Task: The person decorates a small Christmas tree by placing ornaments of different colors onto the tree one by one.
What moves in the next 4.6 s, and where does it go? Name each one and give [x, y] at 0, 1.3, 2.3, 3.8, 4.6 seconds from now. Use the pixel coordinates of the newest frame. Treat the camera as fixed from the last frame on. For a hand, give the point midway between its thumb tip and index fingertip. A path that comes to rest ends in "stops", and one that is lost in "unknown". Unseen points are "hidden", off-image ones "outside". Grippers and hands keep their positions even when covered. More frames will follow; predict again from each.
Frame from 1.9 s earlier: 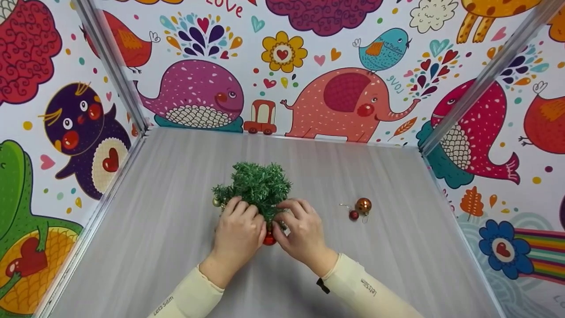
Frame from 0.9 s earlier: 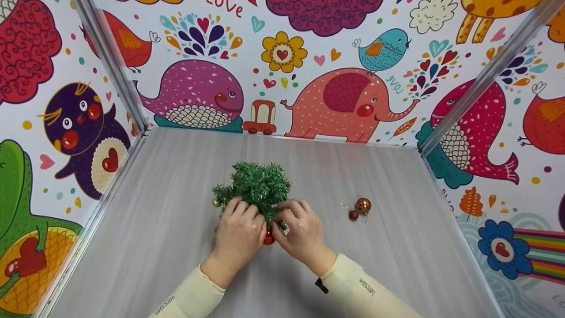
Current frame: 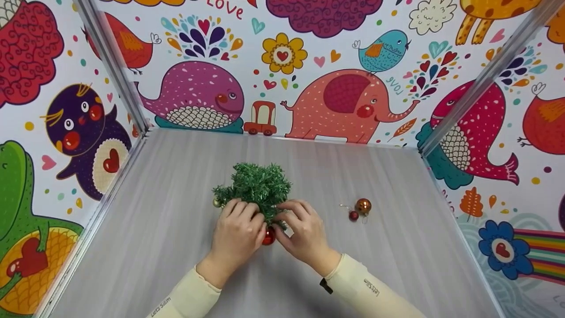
bright red ball ornament: [268, 237] [242, 241] stops
left hand: [261, 224] [254, 216] [254, 215] [246, 217] [234, 215]
right hand: [275, 225] [302, 227] [354, 219] stops

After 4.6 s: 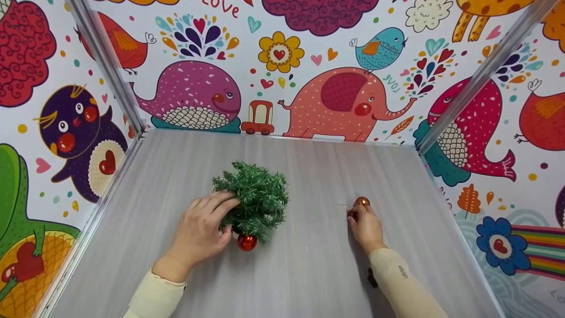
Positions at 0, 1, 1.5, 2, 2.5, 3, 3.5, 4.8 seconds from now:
small dark red ball ornament: [351, 214] [351, 213] [351, 214] [347, 211] [325, 211] [302, 222] [289, 234] [273, 236]
right hand: [351, 217] [352, 218] [351, 217] [347, 216] [324, 217] [301, 229] [289, 240] [274, 242]

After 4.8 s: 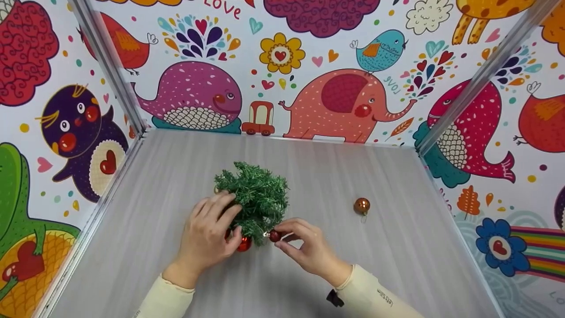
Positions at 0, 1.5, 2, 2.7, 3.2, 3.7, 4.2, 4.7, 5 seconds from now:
small dark red ball ornament: [275, 236] [266, 245] [267, 245] [264, 252] stops
left hand: [239, 221] [258, 236] [260, 237] [254, 247] [251, 248] stops
right hand: [275, 242] [271, 245] [265, 245] stops

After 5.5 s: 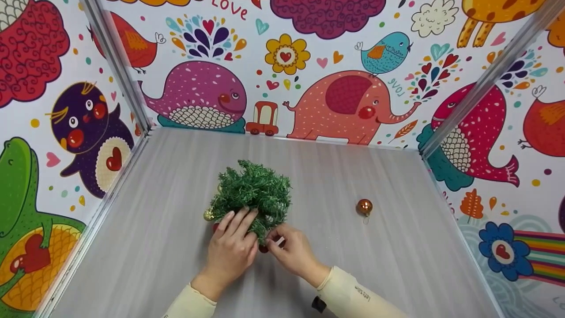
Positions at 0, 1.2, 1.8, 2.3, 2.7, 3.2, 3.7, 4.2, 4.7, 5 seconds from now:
left hand: [252, 243] [249, 220] [249, 219] [248, 219] [248, 219] [248, 220] [248, 219] [248, 219] [244, 219] [242, 219]
right hand: [267, 245] [282, 244] [303, 240] [332, 229] [358, 218] [367, 212] [363, 209] stops

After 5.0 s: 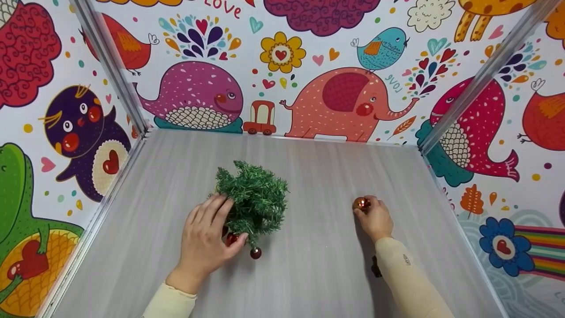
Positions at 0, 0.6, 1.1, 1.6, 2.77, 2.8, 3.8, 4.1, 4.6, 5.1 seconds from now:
shiny copper ball ornament: [361, 205] [361, 205] [361, 205] [354, 200] [306, 209] [306, 210] [283, 218] [282, 220] [276, 224] [277, 223]
left hand: [239, 221] [232, 221] [228, 221] [229, 220] [229, 220] [229, 220] [229, 220] [231, 221] [244, 229] [253, 233]
right hand: [361, 208] [361, 208] [361, 208] [353, 205] [306, 214] [305, 215] [283, 222] [283, 224] [278, 228] [277, 229]

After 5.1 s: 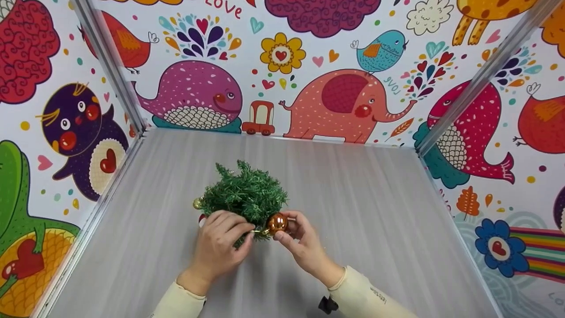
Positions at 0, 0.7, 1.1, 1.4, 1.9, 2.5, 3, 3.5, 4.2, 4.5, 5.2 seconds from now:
shiny copper ball ornament: [277, 223] [268, 235] [248, 250] [256, 236] [255, 240] [255, 243] [256, 245] [258, 239] [260, 231] stops
left hand: [253, 234] [251, 233] [250, 232] [248, 232] [250, 232] [252, 233] [252, 234] [248, 232] [248, 223] [249, 220] [246, 218]
right hand: [277, 229] [268, 238] [267, 238] [269, 236] [257, 236] [258, 237] [259, 237] [265, 232] [264, 221] [264, 217] [263, 214]

